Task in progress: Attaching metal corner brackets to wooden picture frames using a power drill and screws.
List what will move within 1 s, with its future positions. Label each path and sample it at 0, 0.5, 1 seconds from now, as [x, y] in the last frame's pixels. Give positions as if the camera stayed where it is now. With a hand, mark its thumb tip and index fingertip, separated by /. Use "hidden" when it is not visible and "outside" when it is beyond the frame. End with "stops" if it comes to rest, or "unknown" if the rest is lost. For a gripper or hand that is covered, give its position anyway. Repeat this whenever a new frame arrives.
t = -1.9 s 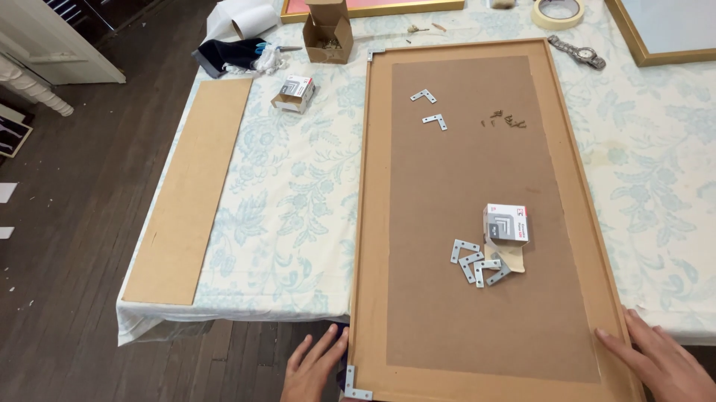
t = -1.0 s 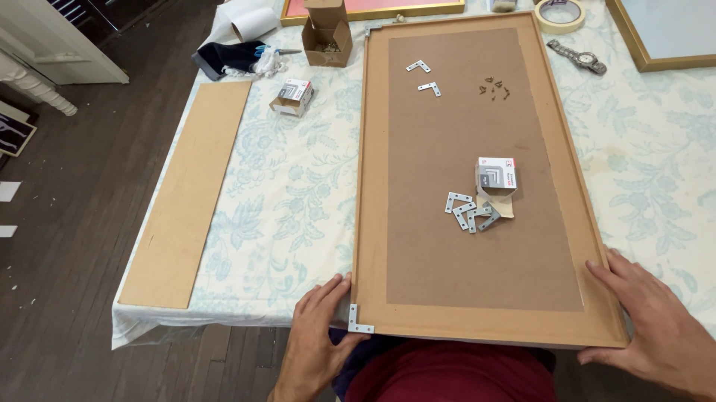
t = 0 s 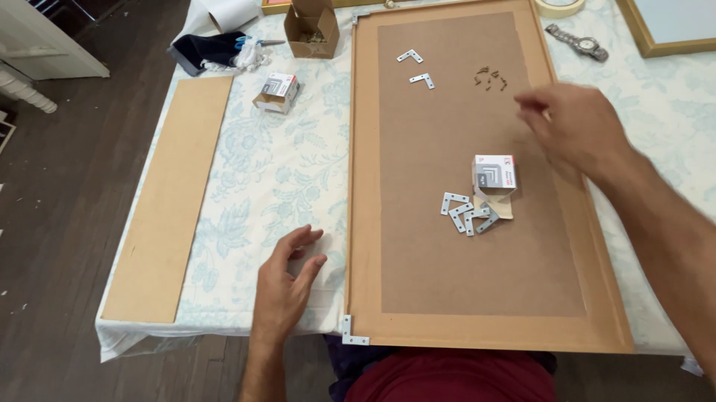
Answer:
left hand: [323, 257]/[311, 229] [317, 257]/[304, 230] [408, 335]/[408, 318]
right hand: [528, 110]/[520, 98] [492, 76]/[494, 77] [483, 280]/[483, 267]

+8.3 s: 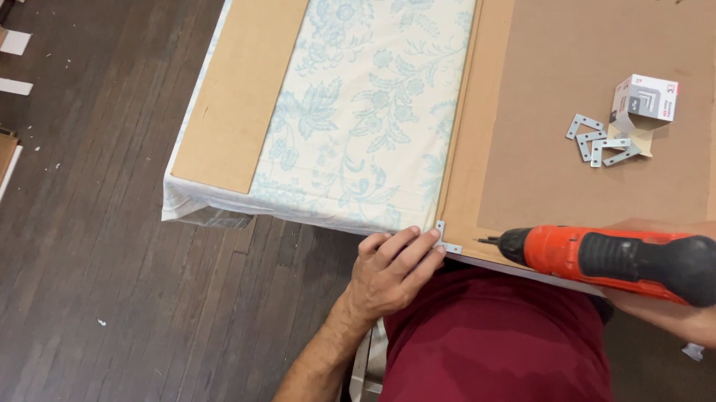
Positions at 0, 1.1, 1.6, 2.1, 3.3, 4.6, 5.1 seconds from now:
red and black cordless drill: hidden [547, 242] [540, 245] [529, 234] [526, 231] [544, 235] [713, 258]
left hand: [440, 258]/[445, 251] [435, 239]/[441, 250] [435, 240]/[442, 248] [437, 242]/[443, 249] [440, 236]/[445, 249] [445, 242]/[449, 250] [439, 234]/[431, 203]

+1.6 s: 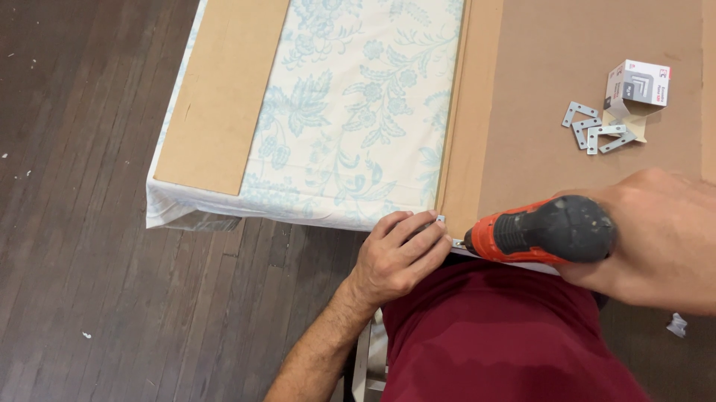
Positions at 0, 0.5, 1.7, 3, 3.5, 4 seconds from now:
red and black cordless drill: [546, 232] [535, 222] [532, 218] [551, 222] [711, 238] outside
left hand: [440, 232]/[447, 240] [442, 234]/[448, 241] [443, 228]/[450, 241] [449, 233]/[453, 242] [442, 225]/[433, 194] [609, 16]/[603, 11]
right hand: [569, 257]/[555, 234] [552, 249]/[562, 240] [549, 247]/[570, 241] [570, 258]/[561, 230] unknown

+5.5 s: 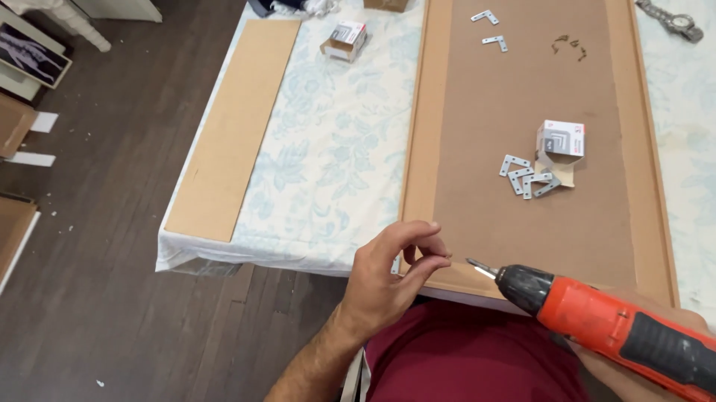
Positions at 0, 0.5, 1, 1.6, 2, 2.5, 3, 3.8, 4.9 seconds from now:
red and black cordless drill: hidden hidden [570, 347] [467, 246] [460, 247] [458, 254] [447, 257] [431, 254] [435, 260]
small brass screw: [450, 256] [425, 270] [422, 282] [389, 259] [385, 266] hidden hidden hidden hidden
left hand: [451, 260]/[442, 227] [431, 269]/[419, 246] [422, 277]/[426, 270] [371, 260]/[380, 245] [370, 265]/[375, 252] [373, 269]/[376, 257] [371, 269]/[375, 258] [387, 280]/[380, 276] [389, 280]/[383, 276]

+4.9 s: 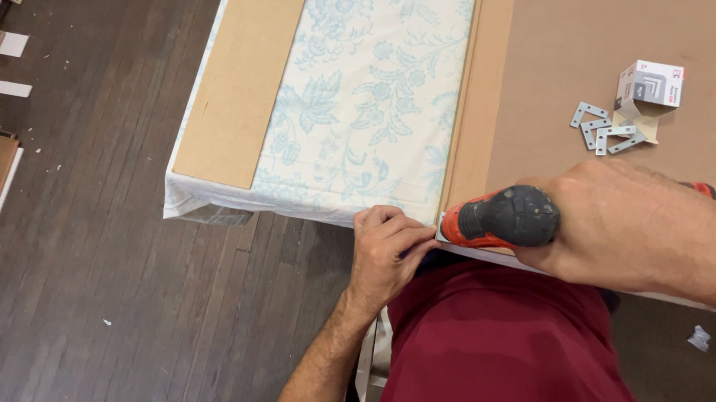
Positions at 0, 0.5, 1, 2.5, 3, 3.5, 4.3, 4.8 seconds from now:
red and black cordless drill: [503, 218] [690, 239] outside hidden hidden [644, 247] [504, 198] [506, 198]
small brass screw: hidden hidden hidden [538, 182] [505, 194] [491, 206] hidden hidden
left hand: [441, 238]/[434, 233] [430, 204]/[434, 197] outside [527, 186]/[531, 144] [498, 192]/[510, 163] [483, 205]/[495, 181] [433, 245]/[436, 219] [431, 245]/[439, 224]

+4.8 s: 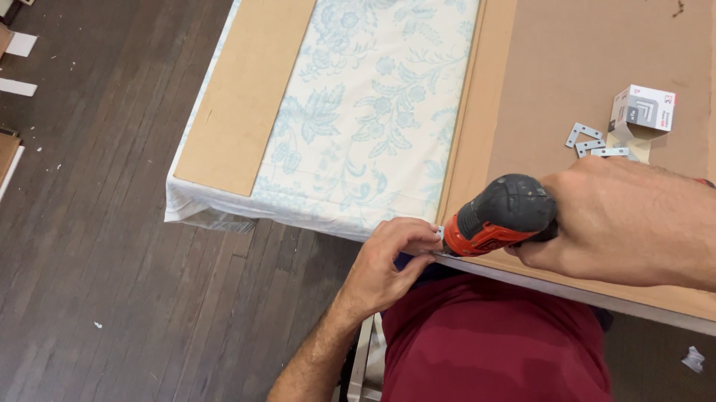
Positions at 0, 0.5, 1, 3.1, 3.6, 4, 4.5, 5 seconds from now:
large wooden picture frame with brown backing: [601, 112] [601, 112] [601, 112] [616, 86] [589, 101] [542, 118] [499, 122] [472, 119]
red and black cordless drill: [503, 214] [504, 224] [512, 232] hidden hidden outside stops
left hand: [428, 258]/[436, 238] [443, 256]/[444, 235] [450, 253]/[442, 221] [608, 285]/[616, 281] [568, 290]/[572, 291] [496, 301]/[481, 287] [401, 261]/[391, 256] [350, 228]/[337, 230]

